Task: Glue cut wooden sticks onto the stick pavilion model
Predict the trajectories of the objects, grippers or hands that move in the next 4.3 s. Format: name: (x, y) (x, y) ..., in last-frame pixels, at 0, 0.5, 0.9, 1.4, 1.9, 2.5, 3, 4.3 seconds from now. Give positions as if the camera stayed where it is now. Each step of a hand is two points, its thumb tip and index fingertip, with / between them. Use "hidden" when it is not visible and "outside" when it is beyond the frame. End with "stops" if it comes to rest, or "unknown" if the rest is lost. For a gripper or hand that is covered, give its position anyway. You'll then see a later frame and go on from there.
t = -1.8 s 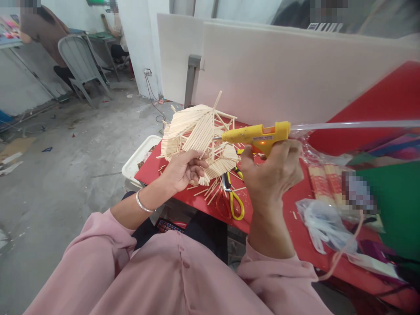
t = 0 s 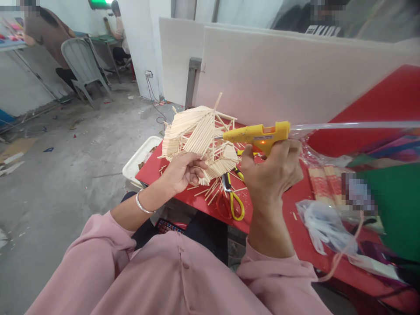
yellow hot glue gun: (262, 136) (262, 136) (261, 137) (281, 201) (270, 204) (276, 198) (271, 187) (263, 177)
left hand: (202, 156)/(204, 159) (203, 156)/(206, 158) (203, 158)/(206, 160) (188, 198)/(188, 203) (177, 189)/(179, 191) (187, 189)/(189, 190) (184, 190)/(185, 193) (204, 177)/(200, 173)
right hand: (249, 148)/(266, 138) (249, 149)/(266, 139) (249, 148)/(266, 140) (278, 211)/(293, 212) (271, 210)/(275, 210) (268, 206)/(276, 198) (263, 195)/(271, 186) (257, 186)/(263, 179)

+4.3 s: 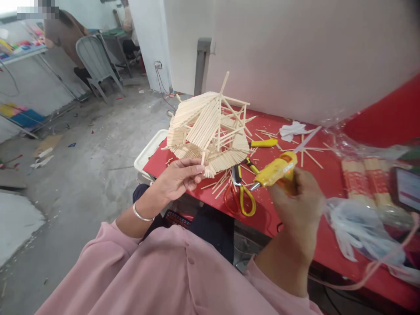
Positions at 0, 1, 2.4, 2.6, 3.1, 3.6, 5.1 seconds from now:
yellow hot glue gun: (279, 170) (278, 156) (267, 162) (264, 161) (268, 154) (284, 162) (300, 148)
short wooden stick: (203, 158) (212, 150) (212, 140) (211, 140) (211, 140) (199, 196) (214, 147)
left hand: (208, 169)/(204, 165) (215, 157)/(208, 159) (214, 146)/(209, 150) (212, 146)/(209, 150) (211, 147)/(209, 149) (197, 195)/(194, 195) (214, 156)/(210, 157)
right hand: (271, 180)/(279, 172) (267, 166)/(283, 154) (261, 172)/(274, 159) (259, 172)/(273, 158) (259, 167)/(275, 152) (264, 173)/(280, 165) (273, 162)/(305, 146)

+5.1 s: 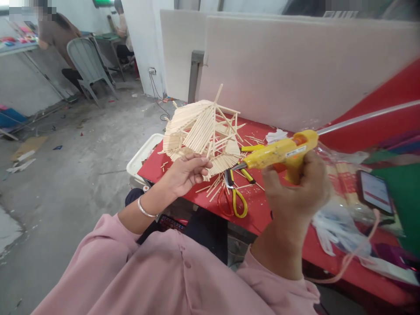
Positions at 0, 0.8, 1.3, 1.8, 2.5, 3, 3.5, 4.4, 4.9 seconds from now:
yellow hot glue gun: (284, 153) (264, 128) (265, 127) (268, 132) (277, 186) (291, 186) (269, 150) (265, 137) (264, 136)
short wooden stick: (209, 151) (209, 149) (210, 148) (207, 175) (236, 188) (228, 184) (209, 152) (209, 149) (209, 148)
left hand: (209, 160)/(205, 161) (206, 154)/(207, 157) (203, 154)/(205, 153) (211, 174)/(206, 172) (245, 183)/(235, 181) (234, 180)/(224, 184) (209, 157)/(208, 161) (211, 156)/(206, 163) (214, 155)/(207, 164)
right hand: (261, 166)/(288, 151) (254, 140)/(273, 123) (256, 139)/(276, 122) (254, 143)/(271, 130) (246, 191)/(261, 190) (257, 186)/(274, 191) (241, 159)/(267, 165) (252, 150)/(268, 143) (255, 151)/(267, 144)

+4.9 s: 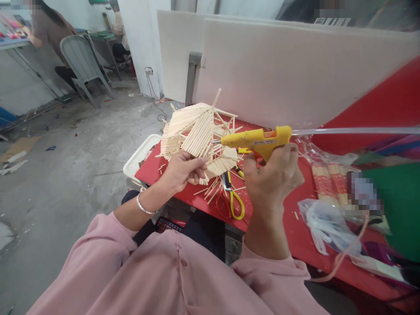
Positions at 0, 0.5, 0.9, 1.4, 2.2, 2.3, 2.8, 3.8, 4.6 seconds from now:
left hand: (212, 158)/(205, 167) (210, 159)/(204, 167) (210, 163)/(198, 164) (209, 163)/(199, 165) (211, 156)/(207, 167) (211, 155)/(208, 166) (204, 154)/(203, 161) stops

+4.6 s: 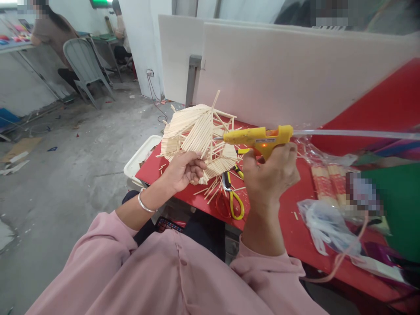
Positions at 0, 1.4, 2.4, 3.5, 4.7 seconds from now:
yellow hot glue gun: (263, 138) (291, 205) (271, 203) stops
short wooden stick: hidden hidden (175, 181) (204, 213) (205, 190)
left hand: (201, 155)/(203, 159) (209, 199)/(210, 204) (174, 186)/(174, 185) (208, 213)/(204, 219) (206, 190)/(205, 195)
right hand: (251, 151)/(262, 145) (283, 212)/(299, 221) (244, 204)/(244, 198) (209, 209)/(205, 209) (221, 188)/(220, 190)

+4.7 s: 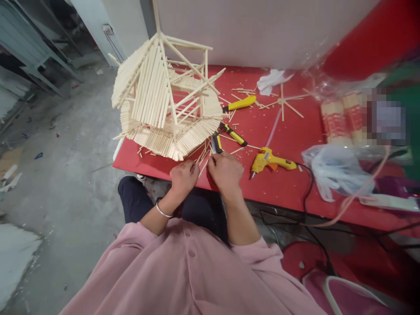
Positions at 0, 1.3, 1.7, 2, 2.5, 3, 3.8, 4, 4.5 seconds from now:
short wooden stick: (196, 164) (193, 173) (204, 174) (205, 165) (210, 165) (202, 157) (175, 131) (174, 128) (210, 176)
left hand: (196, 164)/(196, 168) (190, 182)/(190, 186) (211, 181)/(203, 181) (212, 169)/(206, 167) (212, 170)/(209, 169) (222, 172)/(222, 162) (177, 137)/(178, 147) (176, 131)/(175, 142) (212, 175)/(206, 181)
right hand: (212, 157)/(212, 160) (205, 171)/(200, 162) (204, 169)/(202, 169) (213, 153)/(211, 159) (234, 124)/(235, 124) (229, 156)/(222, 159) (192, 147)/(176, 136) (190, 144)/(175, 133) (228, 158)/(222, 155)

